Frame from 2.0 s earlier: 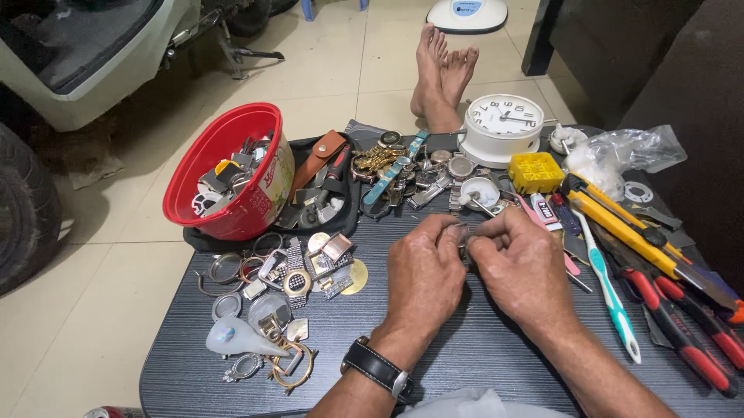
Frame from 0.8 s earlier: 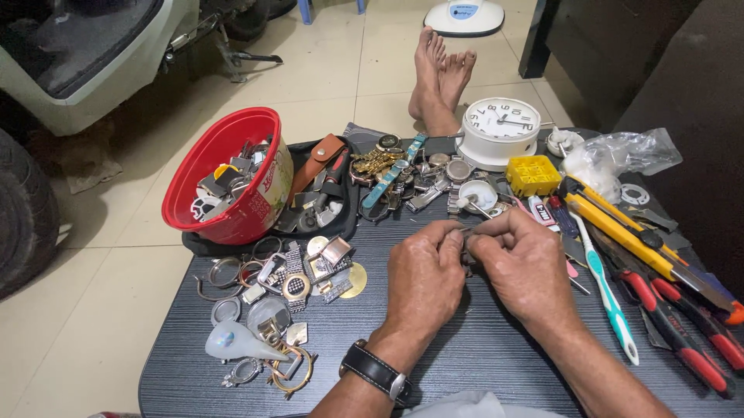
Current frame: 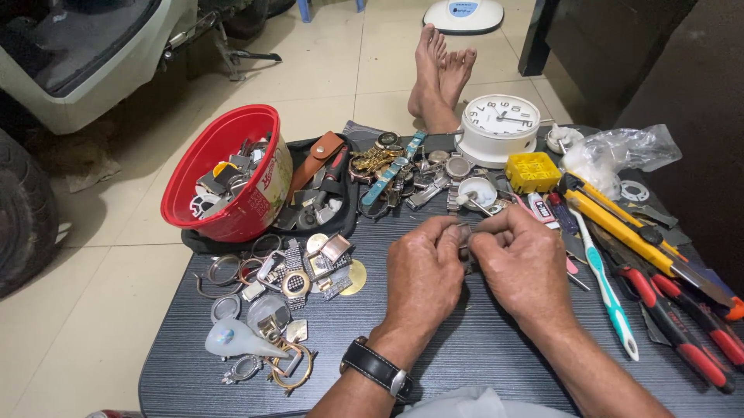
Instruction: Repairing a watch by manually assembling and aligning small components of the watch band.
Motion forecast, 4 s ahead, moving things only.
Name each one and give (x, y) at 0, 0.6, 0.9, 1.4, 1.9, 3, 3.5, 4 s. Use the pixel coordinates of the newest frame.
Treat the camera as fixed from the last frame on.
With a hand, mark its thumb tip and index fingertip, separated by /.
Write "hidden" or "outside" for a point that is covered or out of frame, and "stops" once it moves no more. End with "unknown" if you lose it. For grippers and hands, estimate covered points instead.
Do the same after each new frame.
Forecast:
small rectangular rose-gold watch piece: (464, 239) (463, 239) (462, 239) (457, 222) (459, 232) stops
small gray piece of sandpaper: (467, 229) (466, 229) (466, 229) (468, 230) (469, 238) (469, 245) stops
left hand: (453, 229)/(464, 224) (450, 231)/(465, 227) (450, 233)/(463, 229) (448, 231)/(452, 226) (445, 235)/(432, 198) (454, 238)/(462, 227) stops
right hand: (477, 243)/(476, 236) (473, 235)/(474, 228) (472, 243)/(474, 235) (477, 232)/(482, 220) (483, 238)/(484, 228) (473, 244)/(468, 239) (478, 242)/(474, 233) (479, 238)/(473, 228)

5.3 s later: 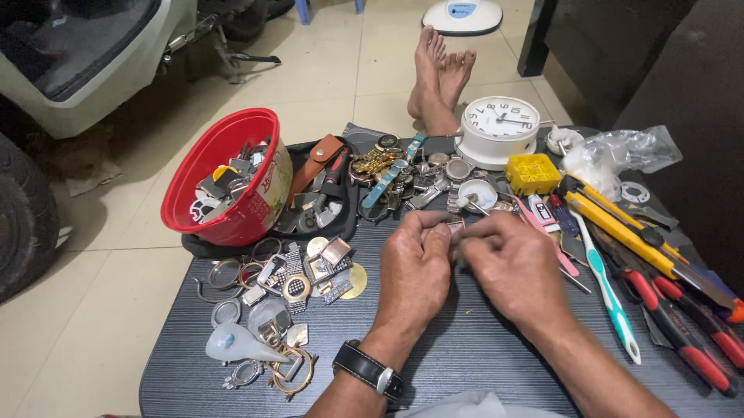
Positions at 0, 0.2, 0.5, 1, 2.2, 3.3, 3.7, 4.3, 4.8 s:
small gray piece of sandpaper: (458, 248) (464, 247) (459, 249) (462, 246) (464, 245) (466, 247) (481, 237) (462, 250) (465, 250)
left hand: (433, 230)/(446, 217) (435, 229)/(444, 219) (444, 234)/(456, 225) (447, 235)/(459, 226) (442, 231)/(452, 222) (450, 235)/(461, 228) (435, 230)/(446, 219) (443, 232)/(452, 224) (445, 236)/(458, 227)
right hand: (468, 251)/(460, 238) (470, 242)/(469, 229) (468, 245)/(464, 237) (474, 240)/(470, 231) (474, 241)/(472, 231) (479, 240)/(474, 229) (489, 229)/(489, 218) (476, 248)/(469, 238) (475, 246)/(467, 235)

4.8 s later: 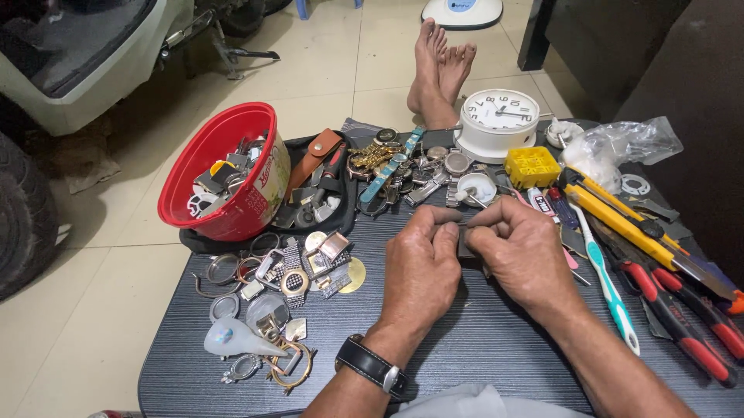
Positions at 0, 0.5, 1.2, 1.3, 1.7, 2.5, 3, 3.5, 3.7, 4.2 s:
small gray piece of sandpaper: (466, 243) (472, 234) (467, 243) (466, 243) hidden hidden (473, 220) hidden hidden hidden
left hand: (446, 229)/(460, 220) (434, 221)/(443, 210) (450, 234)/(467, 220) (452, 233)/(467, 220) (452, 235)/(470, 223) (446, 231)/(461, 216) (435, 224)/(451, 209) (450, 238)/(462, 217) stops
right hand: (476, 239)/(469, 228) (480, 233)/(477, 219) (478, 240)/(482, 216) (481, 236)/(487, 214) (476, 238)/(484, 214) (476, 243)/(486, 220) (468, 233)/(485, 210) (466, 229)/(473, 212) (466, 233)/(469, 216) (464, 233)/(467, 217)

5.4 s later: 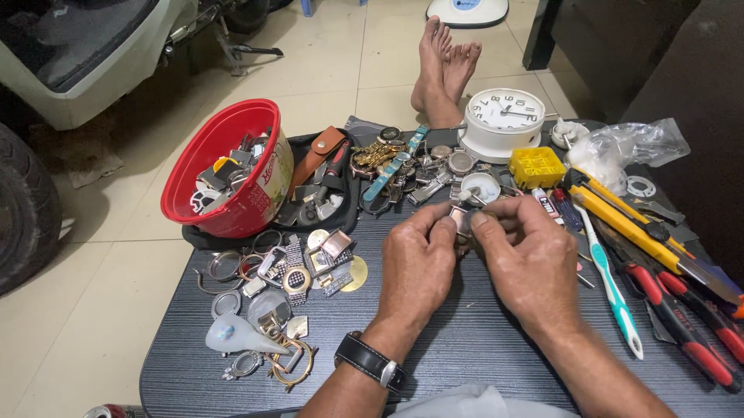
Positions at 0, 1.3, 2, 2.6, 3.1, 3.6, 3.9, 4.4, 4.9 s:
small rectangular rose-gold watch piece: (460, 219) (465, 231) (466, 235) (468, 235) (468, 237) (469, 239) (465, 229) (464, 222) (469, 229)
small gray piece of sandpaper: (474, 212) hidden hidden hidden hidden hidden (502, 225) (484, 222) (478, 218)
left hand: (447, 226)/(462, 210) (455, 238)/(468, 234) (453, 236)/(464, 230) (455, 237)/(467, 232) (455, 238)/(468, 233) (455, 238)/(468, 233) (446, 232)/(455, 198) (458, 234)/(457, 222) (462, 232)/(467, 235)
right hand: (476, 220)/(483, 214) (481, 239)/(480, 231) (484, 241)/(471, 236) (481, 241)/(466, 233) (483, 247)/(469, 238) (486, 254)/(475, 248) (495, 235)/(500, 220) (483, 225)/(487, 213) (483, 229)/(481, 218)

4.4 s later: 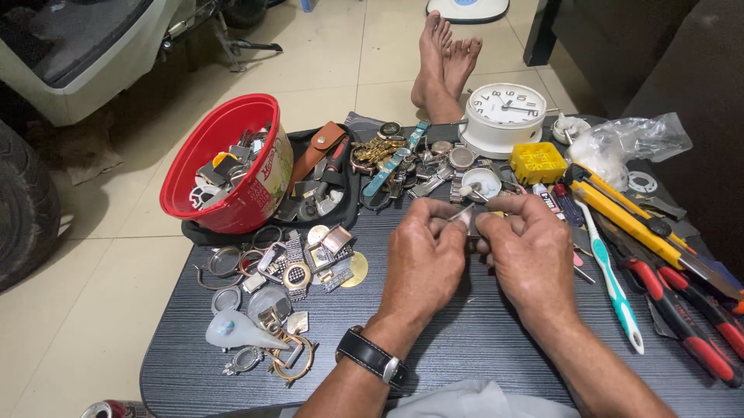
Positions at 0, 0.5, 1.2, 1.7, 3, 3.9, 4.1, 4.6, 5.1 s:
small rectangular rose-gold watch piece: (464, 217) (468, 224) (466, 216) (462, 211) (462, 216) (466, 225) (463, 226) (462, 225) (468, 232)
left hand: (458, 229)/(457, 217) (462, 227)/(467, 230) (460, 223)/(463, 225) (455, 223)/(458, 224) (457, 227)/(467, 217) (447, 224)/(463, 216) (439, 216)/(455, 210) (454, 230)/(465, 216) (454, 229)/(468, 219)
right hand: (483, 220)/(486, 208) (483, 224)/(481, 213) (488, 221)/(482, 210) (477, 229)/(466, 220) (472, 234)/(470, 229) (486, 215)/(486, 207) (492, 225)/(489, 216) (487, 232)/(483, 223) (484, 234)/(478, 226)

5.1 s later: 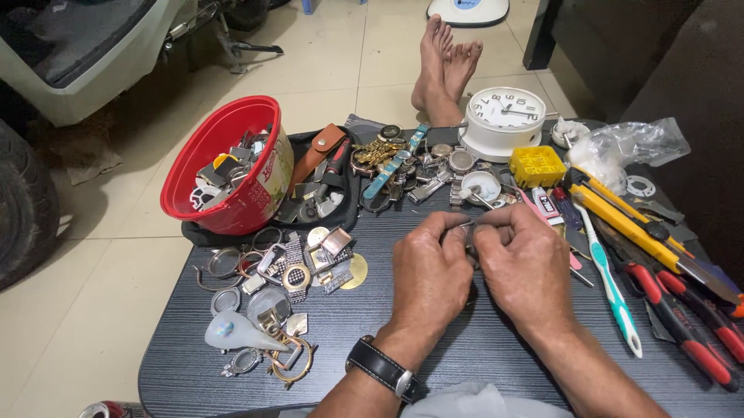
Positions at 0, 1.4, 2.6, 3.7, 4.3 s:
small rectangular rose-gold watch piece: (470, 236) (462, 224) (461, 222) (474, 209) (462, 213)
small gray piece of sandpaper: (474, 228) (498, 218) (487, 231) hidden (483, 223)
left hand: (455, 233)/(469, 223) (437, 221)/(448, 211) (445, 222)/(466, 217) (464, 215)/(451, 196) (446, 217)/(468, 222)
right hand: (486, 237)/(479, 229) (510, 219)/(504, 201) (494, 230)/(490, 207) (484, 218)/(480, 225) (476, 231)/(482, 207)

